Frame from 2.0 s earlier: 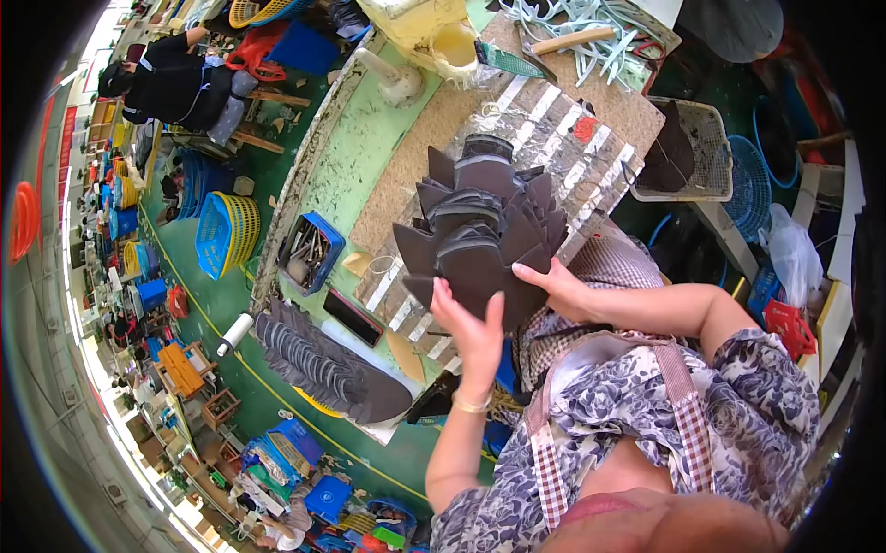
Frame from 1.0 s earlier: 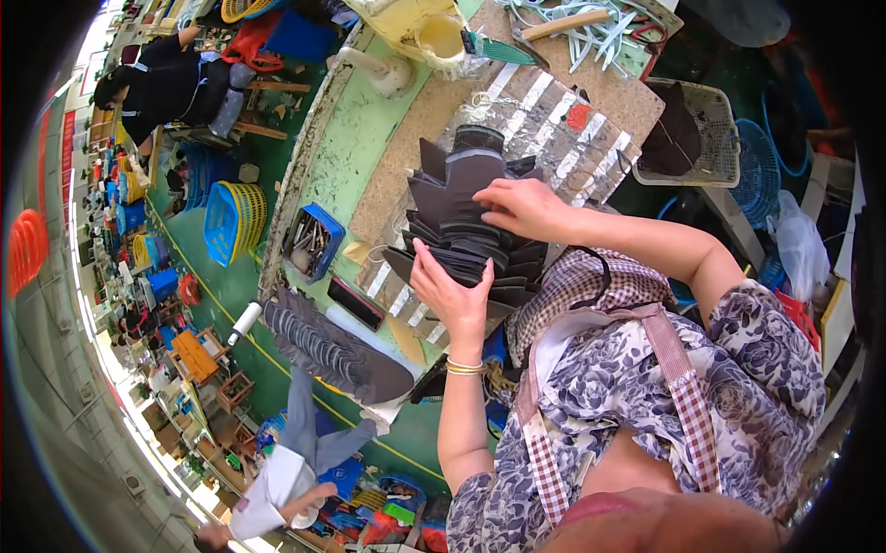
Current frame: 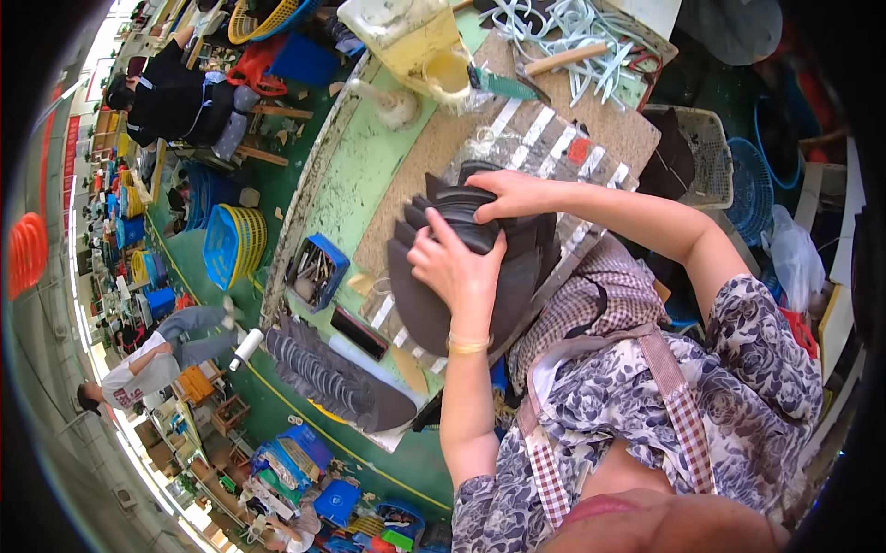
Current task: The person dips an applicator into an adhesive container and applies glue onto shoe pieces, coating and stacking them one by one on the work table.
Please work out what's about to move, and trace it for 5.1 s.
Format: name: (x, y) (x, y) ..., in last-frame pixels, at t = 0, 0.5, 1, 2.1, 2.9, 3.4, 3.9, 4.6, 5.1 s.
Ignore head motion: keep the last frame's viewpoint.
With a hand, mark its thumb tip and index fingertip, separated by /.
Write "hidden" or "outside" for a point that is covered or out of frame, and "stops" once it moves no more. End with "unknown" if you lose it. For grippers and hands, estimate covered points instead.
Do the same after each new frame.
green glue brush: (503, 86) (503, 86) (503, 86) (483, 79) (400, 195) (527, 179) (535, 154) (505, 150) (512, 199)
stack of dark shoe pieces: (468, 256) (464, 285) (467, 287) (474, 250) (485, 238) stops
left hand: (496, 236)/(429, 212) (491, 294)/(441, 255) (494, 299)/(442, 278) (458, 260)/(411, 255) (456, 279)/(415, 266) (575, 274)/(569, 268) (648, 270)/(643, 270) (520, 260)/(517, 243) (469, 255)/(421, 237)
right hand: (478, 218)/(469, 189) (483, 282)/(476, 249) (487, 299)/(477, 234) (510, 91)/(508, 94) (424, 200)/(434, 191) (507, 191)/(515, 180) (503, 173)/(513, 159) (501, 166)/(511, 159) (520, 198)/(523, 193)

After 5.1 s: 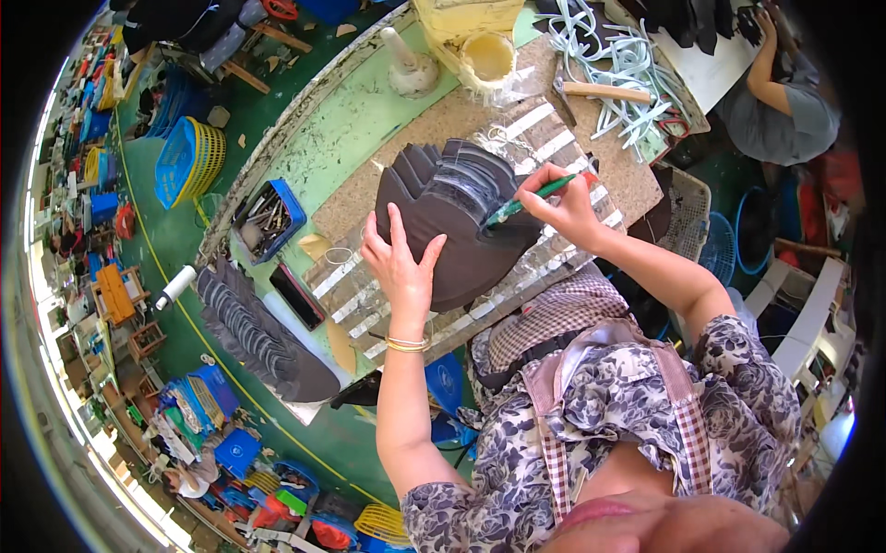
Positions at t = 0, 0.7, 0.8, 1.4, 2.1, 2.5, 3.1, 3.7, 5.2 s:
green glue brush: (530, 198) (512, 229) (483, 224) (476, 148) (465, 199) (478, 207) (517, 36) (425, 169) (483, 162)
dark shoe upper piece: (447, 245) (447, 245) (447, 245) (453, 239) (439, 262) (308, 404) (298, 370) (295, 382) (295, 382)
left hand: (440, 238)/(393, 204) (415, 243)/(378, 218) (421, 250)/(378, 223) (422, 236)/(383, 218) (409, 288)/(405, 282) (307, 415)/(303, 415) (293, 387)/(276, 408) (422, 257)/(360, 228) (429, 248)/(375, 219)
right hand: (520, 195)/(523, 192) (506, 232)/(511, 224) (478, 229)/(480, 219) (470, 153)/(475, 152) (460, 200)/(467, 198) (472, 204)/(482, 200) (509, 39)/(513, 33) (418, 180)/(430, 172) (485, 160)/(486, 161)

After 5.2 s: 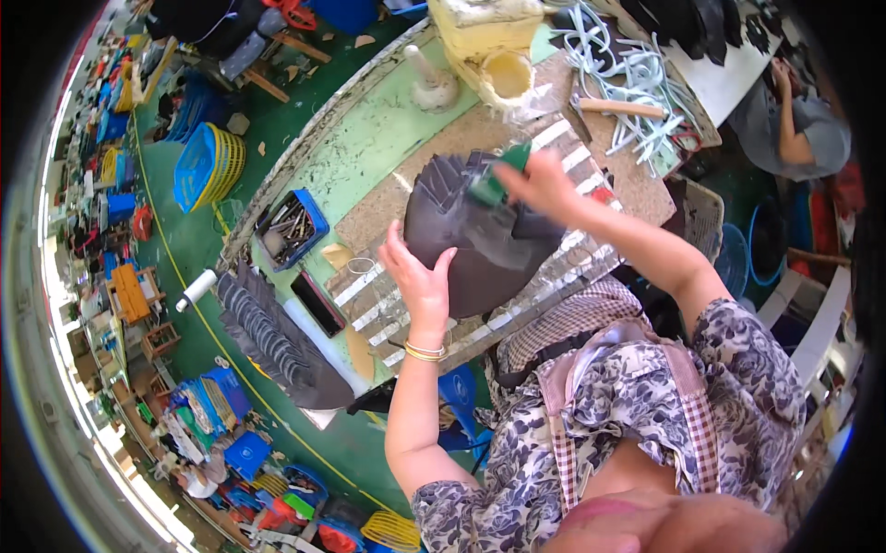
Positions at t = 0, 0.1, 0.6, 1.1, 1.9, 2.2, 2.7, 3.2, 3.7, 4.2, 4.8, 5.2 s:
green glue brush: (501, 174) (548, 128) (535, 151) (501, 196) (505, 61) (496, 154) (513, 161) (441, 190) (505, 163) (566, 142) (493, 190) (536, 171)
dark shoe upper piece: (475, 246) (485, 244) (487, 256) (230, 280) (238, 259) (238, 259) (238, 259) (238, 259) (238, 259) (238, 259) (238, 259) hidden
dark shoe upper piece: hidden hidden hidden (467, 245) (467, 245) (467, 245) (467, 245) (467, 245) (467, 245) (487, 257) (319, 270) (241, 253)
left hand: (450, 254)/(400, 226) (454, 260)/(441, 249) (454, 277)/(453, 270) (213, 300)/(206, 300) (460, 237)/(404, 205) (471, 241)/(422, 205) (455, 243)/(422, 211) (444, 246)/(401, 216) (452, 246)/(405, 206) (463, 252)/(460, 253) (290, 288)/(275, 282) (224, 269)/(201, 281)
right hand: (503, 173)/(503, 173) (541, 127)/(540, 133) (519, 159)/(525, 166) (501, 189)/(507, 190) (495, 58)/(501, 63) (484, 148)/(492, 147) (505, 173)/(510, 170) (441, 196)/(444, 191) (501, 164)/(501, 166) (558, 148)/(551, 154) (490, 184)/(501, 189) (530, 155)/(538, 157)

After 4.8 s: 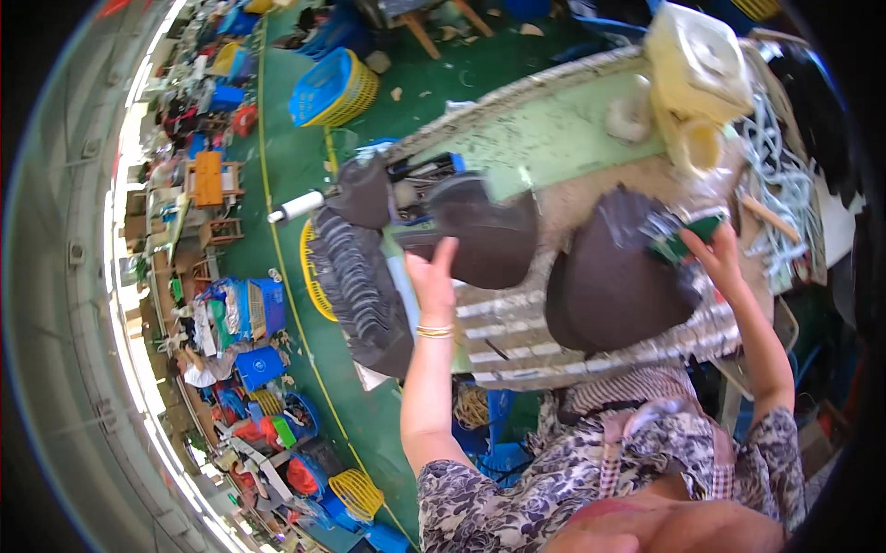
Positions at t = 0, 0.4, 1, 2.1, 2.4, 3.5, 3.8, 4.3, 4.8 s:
green glue brush: (685, 239) (720, 240) (728, 127) (725, 261) (705, 315) (707, 257) (726, 235) (731, 241) (718, 229)
dark shoe upper piece: (478, 235) (381, 184) (382, 193) stops
dark shoe upper piece: (623, 281) (623, 281) (623, 281) (623, 281) (623, 281) (623, 281) (643, 274) (650, 272) (661, 280)
left hand: (458, 243)/(439, 230) (359, 192)/(328, 194) (636, 275)/(621, 217) (615, 283)/(610, 231) (609, 277)/(599, 228) (626, 269)/(605, 221) (627, 269)/(610, 229) (630, 270)/(610, 225) (634, 273)/(622, 249)
right hand: (687, 234)/(690, 242) (722, 225)/(724, 228) (721, 128)/(723, 132) (711, 265)/(713, 255) (689, 316)/(695, 307) (714, 256)/(710, 251) (727, 235)/(722, 235) (733, 237)/(727, 237) (719, 227)/(713, 231)

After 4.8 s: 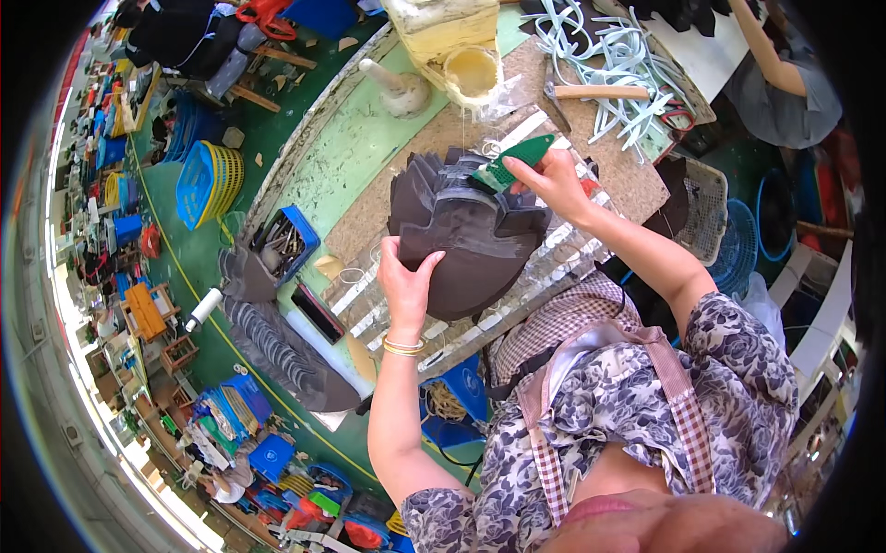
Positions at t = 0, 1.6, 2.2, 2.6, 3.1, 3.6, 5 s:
green glue brush: (511, 163) (484, 81) (486, 103) (485, 167) (517, 203) (456, 209) (485, 192)
dark shoe upper piece: (467, 252) (242, 288) (248, 282) stops
dark shoe upper piece: hidden (455, 251) (455, 251) (455, 251) (455, 251) (455, 251) (312, 289)
left hand: (440, 257)/(411, 243) (243, 300)/(218, 318) (449, 240)/(390, 210) (451, 244)/(399, 210) (422, 248)/(390, 220) (421, 245)/(386, 215) (303, 304)/(288, 298)
right hand: (507, 162)/(508, 169) (481, 89)/(484, 88) (482, 91)/(481, 100) (483, 170)/(487, 167) (505, 202)/(510, 202) (456, 210)/(462, 207) (483, 188)/(489, 194)

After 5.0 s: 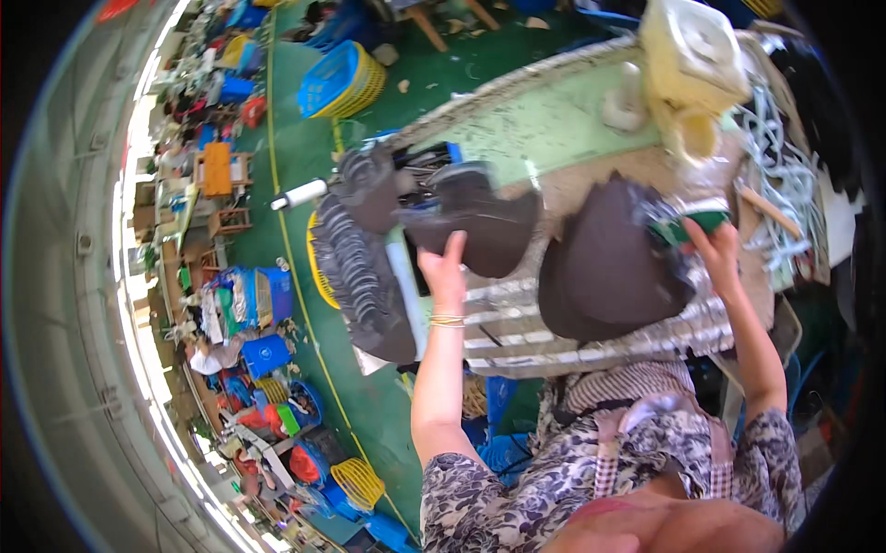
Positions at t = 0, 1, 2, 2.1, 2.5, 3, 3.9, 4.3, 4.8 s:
green glue brush: (688, 227) (716, 125) (708, 259) (692, 220) (668, 228) (712, 190) (690, 228) (705, 221) (709, 123)
dark shoe upper piece: (473, 224) (373, 190) (373, 190) (373, 190) (373, 190) (373, 190) (373, 190) hidden hidden
dark shoe upper piece: (616, 268) (616, 268) (616, 268) (616, 268) (616, 268) (616, 268) (539, 238) (373, 189) (425, 164)
left hand: (467, 234)/(450, 220) (625, 237)/(595, 187) (618, 251)/(598, 204) (614, 245)/(596, 200) (611, 241)/(601, 199) (629, 240)/(614, 195) (516, 249)/(497, 234) (376, 202)/(345, 210) (630, 235)/(597, 183)
right hand: (690, 222)/(688, 230) (713, 122)/(709, 128) (699, 258)/(698, 253) (690, 231)/(692, 225) (667, 234)/(669, 234) (705, 190)/(703, 196) (688, 221)/(687, 232) (712, 210)/(710, 219) (706, 121)/(707, 126)

